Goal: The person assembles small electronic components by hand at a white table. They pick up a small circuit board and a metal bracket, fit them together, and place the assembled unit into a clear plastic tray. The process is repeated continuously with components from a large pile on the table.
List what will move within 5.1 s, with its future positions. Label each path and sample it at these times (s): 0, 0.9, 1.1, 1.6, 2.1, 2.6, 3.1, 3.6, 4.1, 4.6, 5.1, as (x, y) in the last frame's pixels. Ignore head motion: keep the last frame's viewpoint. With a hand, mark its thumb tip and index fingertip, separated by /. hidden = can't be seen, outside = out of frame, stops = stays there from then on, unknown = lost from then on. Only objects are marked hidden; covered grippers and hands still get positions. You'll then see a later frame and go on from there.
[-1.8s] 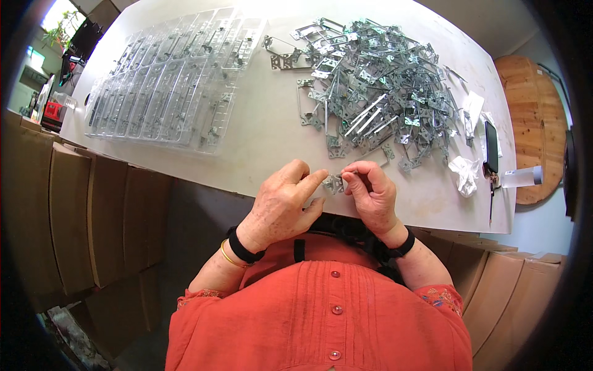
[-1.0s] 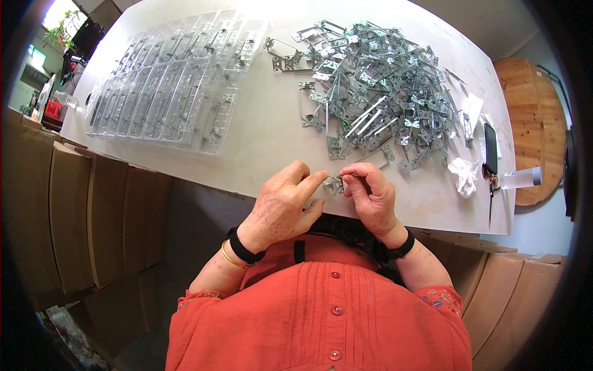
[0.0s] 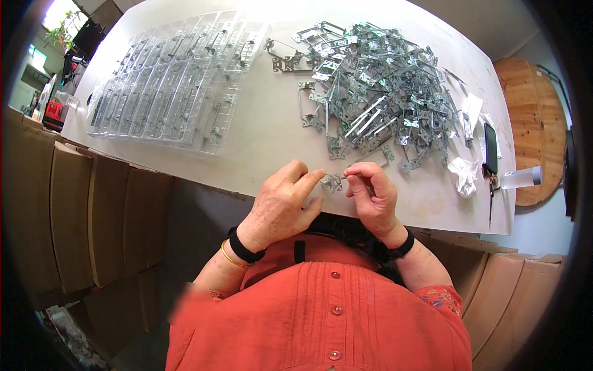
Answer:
rectangular metal bracket: (325, 185) (319, 181) (319, 181) (319, 181) (321, 182) (320, 183) (319, 184) (325, 179) (329, 176) (326, 172) (324, 169)

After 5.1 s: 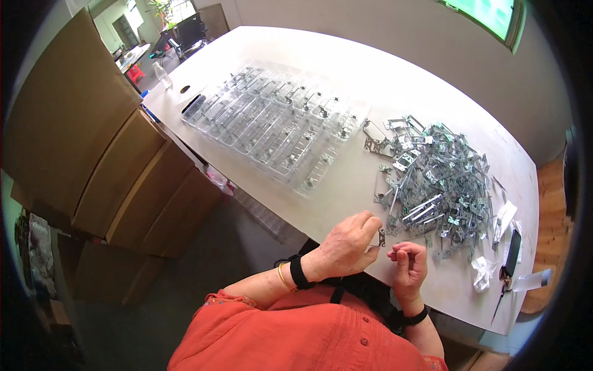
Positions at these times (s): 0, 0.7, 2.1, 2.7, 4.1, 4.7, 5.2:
rectangular metal bracket: (380, 238) (358, 237) (369, 243) (238, 121) hidden hidden hidden
left hand: (375, 245)/(377, 227) (352, 246)/(353, 230) (355, 240)/(353, 237) (234, 108)/(235, 112) (212, 102)/(211, 104) (209, 108)/(207, 107) (212, 107)/(209, 107)

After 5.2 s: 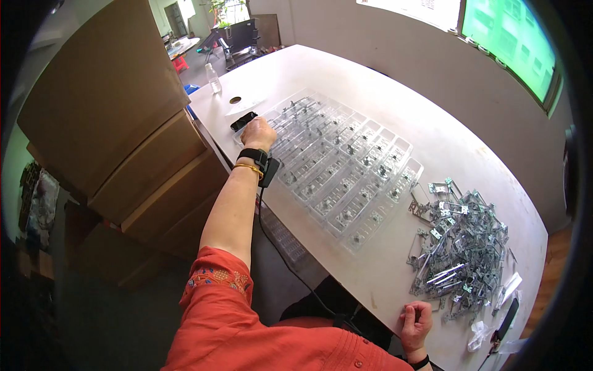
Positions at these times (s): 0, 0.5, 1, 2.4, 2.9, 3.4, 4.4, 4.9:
rectangular metal bracket: (432, 304) (432, 304) (432, 304) (409, 315) (407, 321) (409, 314) (409, 316) (411, 309)
small thin metal pin tool: hidden hidden (404, 314) (425, 321) (427, 318) (429, 315) (432, 314) (434, 312)
left hand: (266, 130)/(262, 128) (275, 117)/(272, 115) (396, 270)/(400, 265) (382, 326)/(400, 315) (388, 324)/(396, 319) (403, 305)/(408, 300) (397, 318)/(414, 303) (397, 313)/(412, 299)
right hand: (410, 307)/(411, 308) (407, 308)/(409, 308) (405, 316)/(408, 315) (428, 323)/(429, 322) (433, 317)/(432, 316) (436, 315)/(436, 314) stops

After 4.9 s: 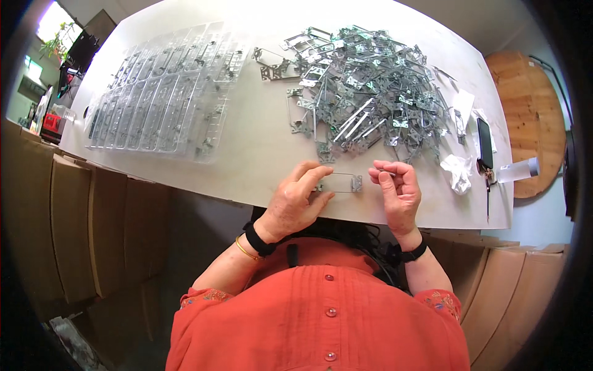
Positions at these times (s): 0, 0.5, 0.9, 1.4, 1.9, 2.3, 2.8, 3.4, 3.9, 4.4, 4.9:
small thin metal pin tool: (376, 171) (364, 172) (364, 176) (362, 178) (362, 177) (361, 177) (361, 177) (361, 177) (366, 173) (364, 176) (363, 179)
right hand: (383, 174)/(384, 167) (367, 175)/(369, 169) (367, 178)/(368, 172) (363, 178)/(368, 175) (362, 178)/(365, 175) (362, 178)/(366, 175) (361, 178)/(365, 174) (361, 178)/(365, 174) (369, 173)/(370, 171) (364, 180)/(367, 175) (363, 182)/(367, 178)

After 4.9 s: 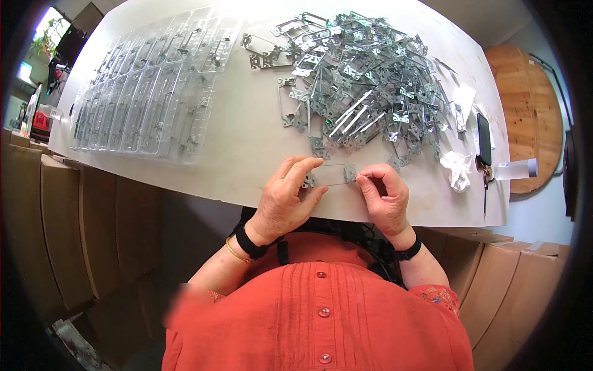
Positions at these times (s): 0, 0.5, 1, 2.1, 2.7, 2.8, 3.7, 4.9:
rectangular metal bracket: (329, 175) (330, 176) (333, 176) (333, 173) (334, 170) (333, 170) (330, 170) (324, 161)
small thin metal pin tool: (359, 175) (361, 174) (364, 173) (365, 166) (364, 164) (363, 164) (362, 164) (342, 181)
left hand: (322, 188)/(321, 160) (325, 188)/(323, 160) (328, 186)/(326, 160) (329, 183)/(327, 157) (327, 180)/(326, 154) (327, 178)/(326, 154) (321, 172)/(319, 147) (309, 150)/(302, 139)
right hand: (359, 179)/(364, 174) (361, 178)/(365, 176) (364, 175)/(368, 174) (365, 169)/(368, 167) (364, 167)/(367, 165) (364, 166)/(367, 164) (363, 165)/(365, 162) (342, 185)/(345, 180)

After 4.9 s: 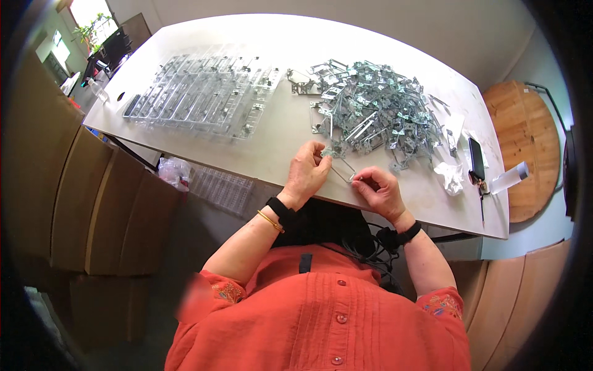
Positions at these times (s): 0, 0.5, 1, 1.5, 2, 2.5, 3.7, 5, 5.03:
rectangular metal bracket: (340, 167) (333, 169) (334, 182) (339, 171) (342, 173) (339, 173) (345, 183) stops
left hand: (329, 156)/(324, 149) (319, 147)/(320, 149) (338, 162)/(337, 155) (340, 178)/(340, 159) (339, 194)/(340, 164) (326, 186)/(333, 160) (336, 199)/(344, 170) stops

